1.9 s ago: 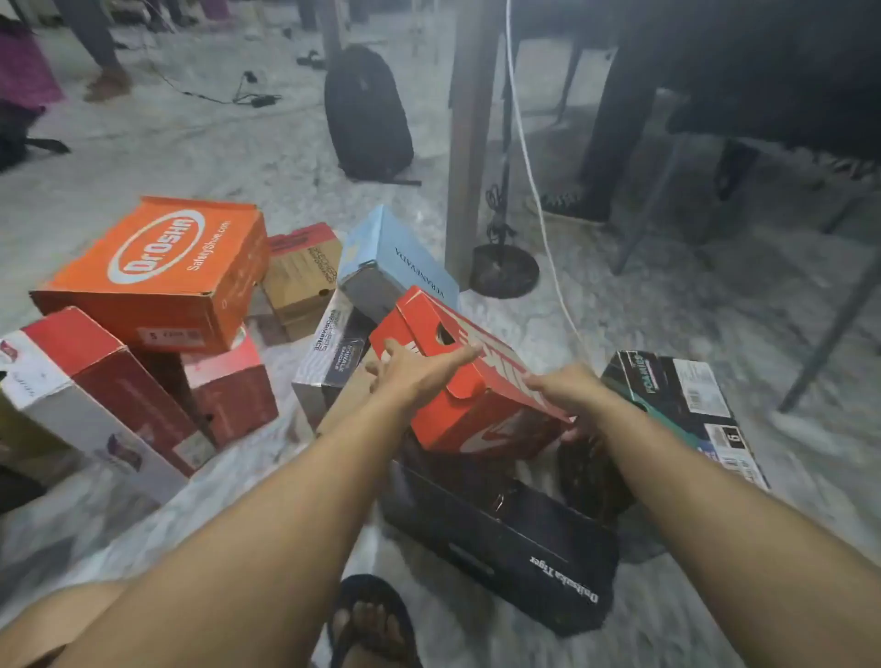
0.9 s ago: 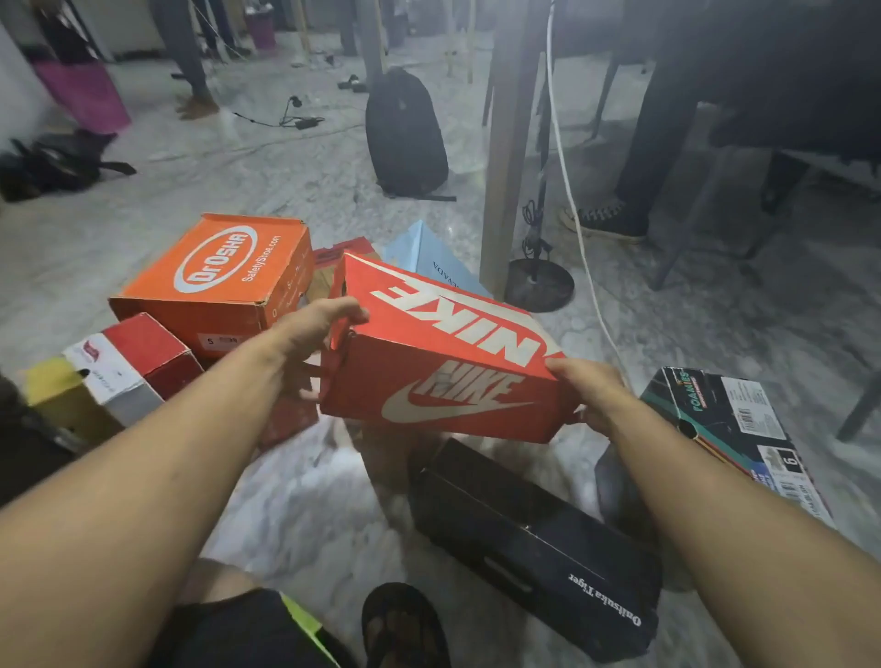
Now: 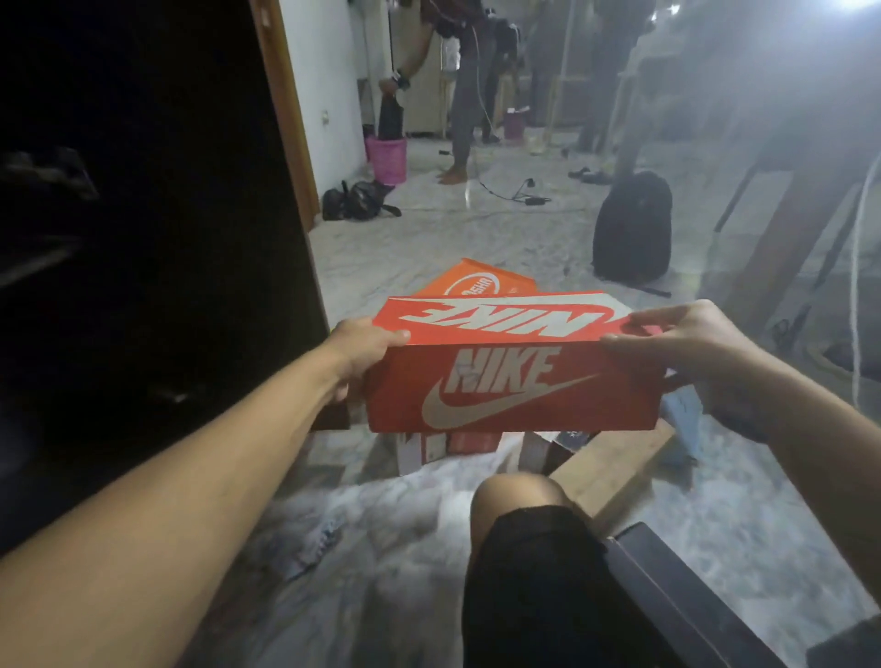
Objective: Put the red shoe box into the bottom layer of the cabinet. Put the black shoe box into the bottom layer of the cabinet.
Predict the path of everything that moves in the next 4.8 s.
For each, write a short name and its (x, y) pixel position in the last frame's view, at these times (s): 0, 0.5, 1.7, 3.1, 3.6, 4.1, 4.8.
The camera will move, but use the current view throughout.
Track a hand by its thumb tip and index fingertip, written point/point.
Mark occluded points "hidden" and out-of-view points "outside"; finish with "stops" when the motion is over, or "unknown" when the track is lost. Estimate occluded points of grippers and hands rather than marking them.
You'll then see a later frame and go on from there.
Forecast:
red Nike shoe box: (512, 365) (189, 466) (11, 502) outside outside stops
left hand: (410, 334)/(414, 330) (230, 428)/(209, 440) outside (110, 469)/(73, 463) (431, 366)/(394, 376) (829, 512)/(752, 488) outside
right hand: (600, 343)/(613, 327) (419, 376)/(444, 371) (147, 461)/(135, 444) (181, 420)/(179, 402) (462, 367)/(472, 351) (855, 550)/(861, 516) outside

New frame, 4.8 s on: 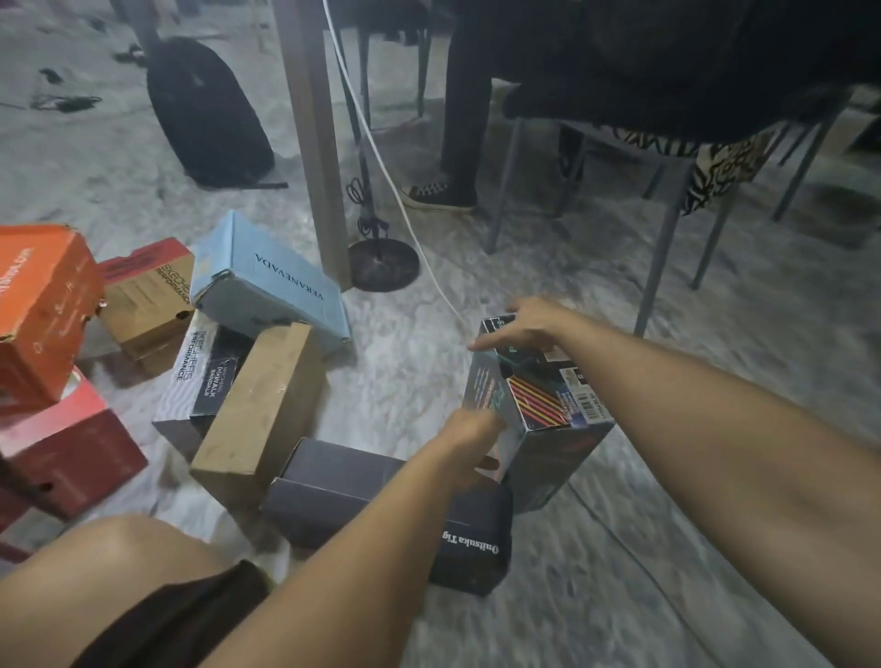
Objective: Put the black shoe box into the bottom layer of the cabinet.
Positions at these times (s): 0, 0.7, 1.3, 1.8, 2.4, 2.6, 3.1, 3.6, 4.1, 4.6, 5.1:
black Foamies shoe box: (537, 413) (517, 305) (340, 281) (57, 339) outside hidden hidden hidden hidden hidden hidden
left hand: (500, 424)/(497, 435) (418, 358)/(403, 363) (249, 303)/(258, 318) outside outside unknown
right hand: (459, 349)/(505, 314) (482, 226)/(511, 182) (418, 145)/(447, 197) (197, 282)/(223, 253) outside outside outside unknown

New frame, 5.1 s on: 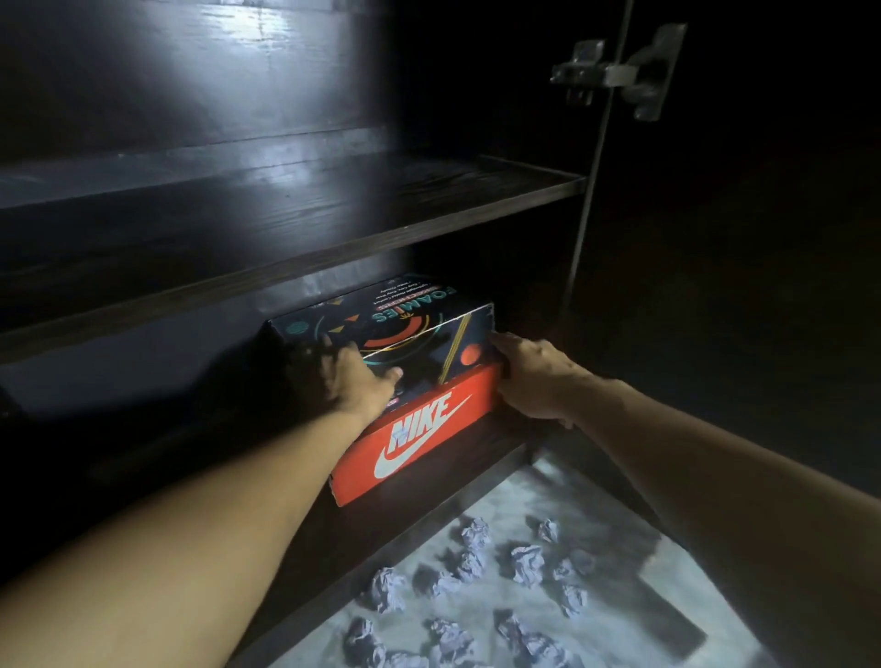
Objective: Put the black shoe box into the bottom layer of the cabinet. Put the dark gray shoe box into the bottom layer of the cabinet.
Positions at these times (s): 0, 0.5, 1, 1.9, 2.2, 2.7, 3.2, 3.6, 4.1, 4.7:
black Foamies shoe box: (392, 344) (393, 377) stops
left hand: (399, 367)/(353, 341) outside unknown
right hand: (506, 376)/(486, 334) outside unknown

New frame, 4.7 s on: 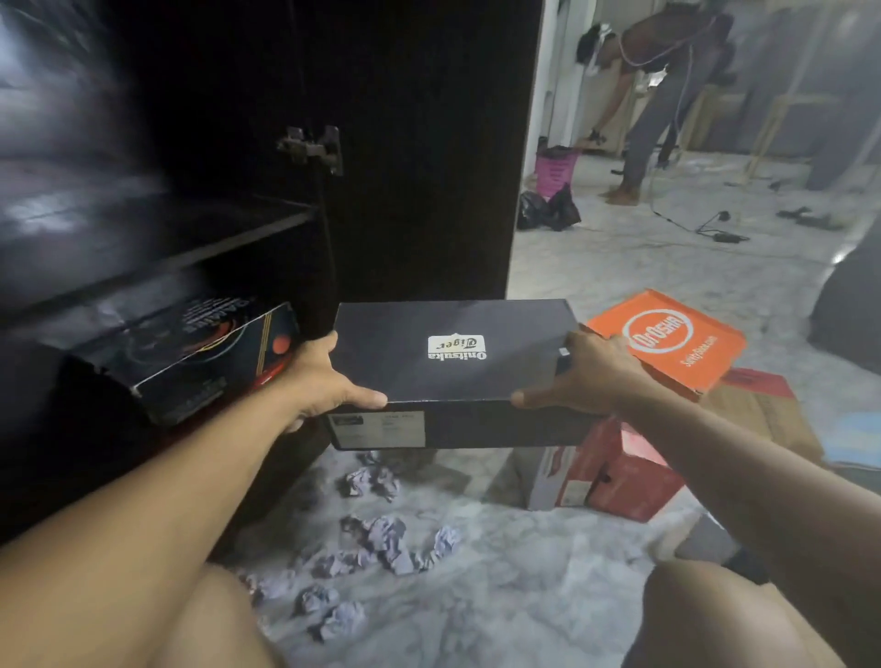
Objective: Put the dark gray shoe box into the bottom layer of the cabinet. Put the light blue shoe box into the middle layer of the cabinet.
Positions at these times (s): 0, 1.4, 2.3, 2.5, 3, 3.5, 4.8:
dark gray Onitsuka Tiger shoe box: (454, 372) (199, 315) stops
left hand: (390, 403)/(337, 333) (141, 325)/(82, 322) (129, 364)/(126, 361) (151, 373)/(110, 374) (447, 366)/(420, 364) (726, 464)/(703, 453) (842, 455)/(855, 460)
right hand: (507, 395)/(548, 359) (267, 303)/(275, 277) (238, 342)/(215, 295) (251, 337)/(239, 303) (475, 331)/(478, 320) (805, 471)/(808, 464) outside

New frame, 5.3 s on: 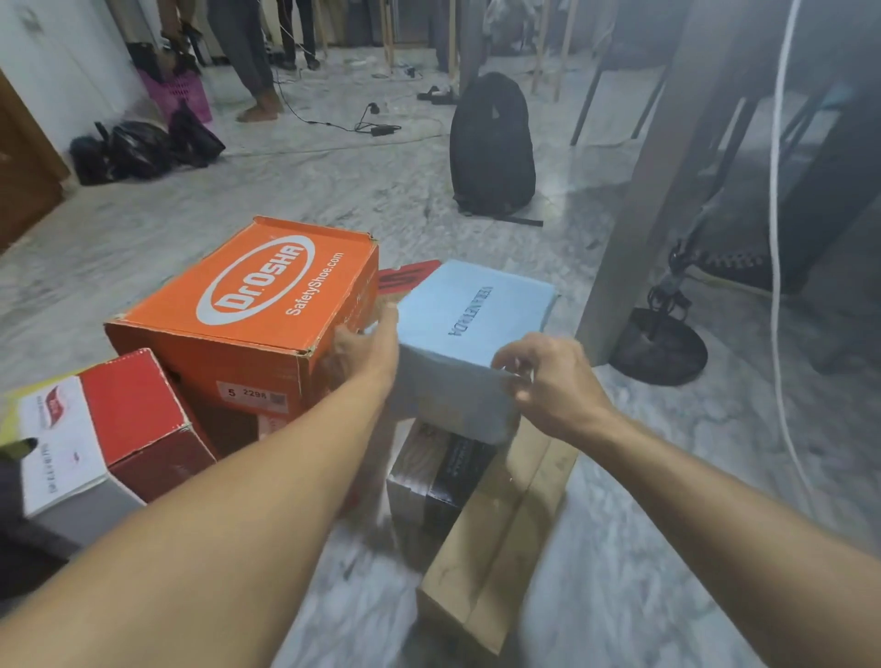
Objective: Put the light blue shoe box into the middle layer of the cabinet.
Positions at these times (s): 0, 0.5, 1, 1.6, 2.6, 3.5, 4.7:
light blue Veranevada shoe box: (461, 344) (459, 370) (416, 297) outside hidden hidden hidden
left hand: (387, 305)/(361, 328) (408, 383)/(408, 369) (352, 310)/(349, 306) outside unknown
right hand: (507, 376)/(494, 368) (502, 382)/(499, 356) (520, 347)/(517, 260) (334, 335)/(228, 227) unknown

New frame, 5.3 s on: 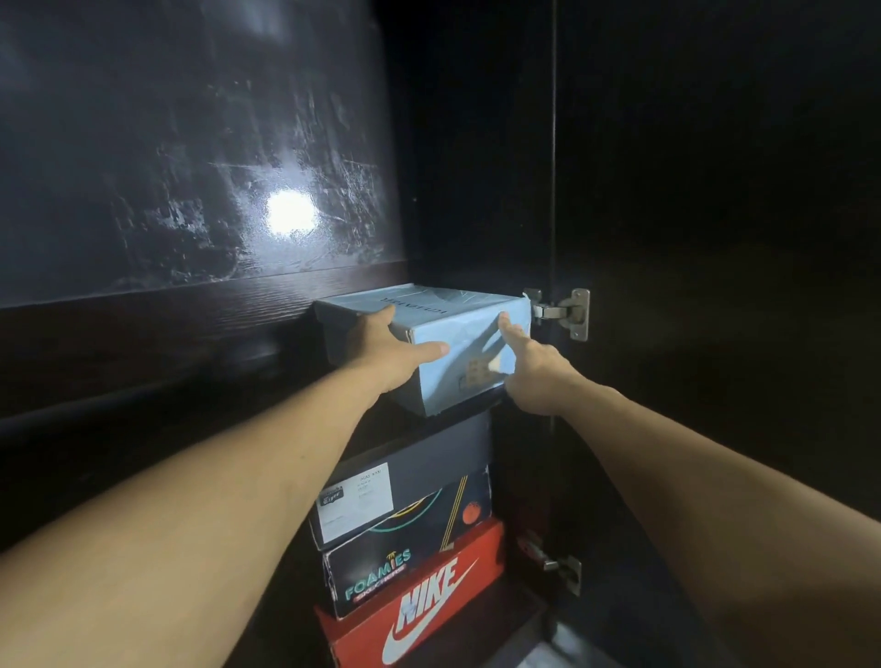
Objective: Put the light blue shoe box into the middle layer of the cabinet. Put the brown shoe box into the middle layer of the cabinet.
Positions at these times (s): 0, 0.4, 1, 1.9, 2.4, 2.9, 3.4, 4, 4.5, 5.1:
light blue Veranevada shoe box: (427, 342) (337, 369) stops
left hand: (447, 342)/(390, 301) (556, 373)/(515, 322) unknown
right hand: (515, 375)/(501, 310) (619, 394)/(607, 358) unknown

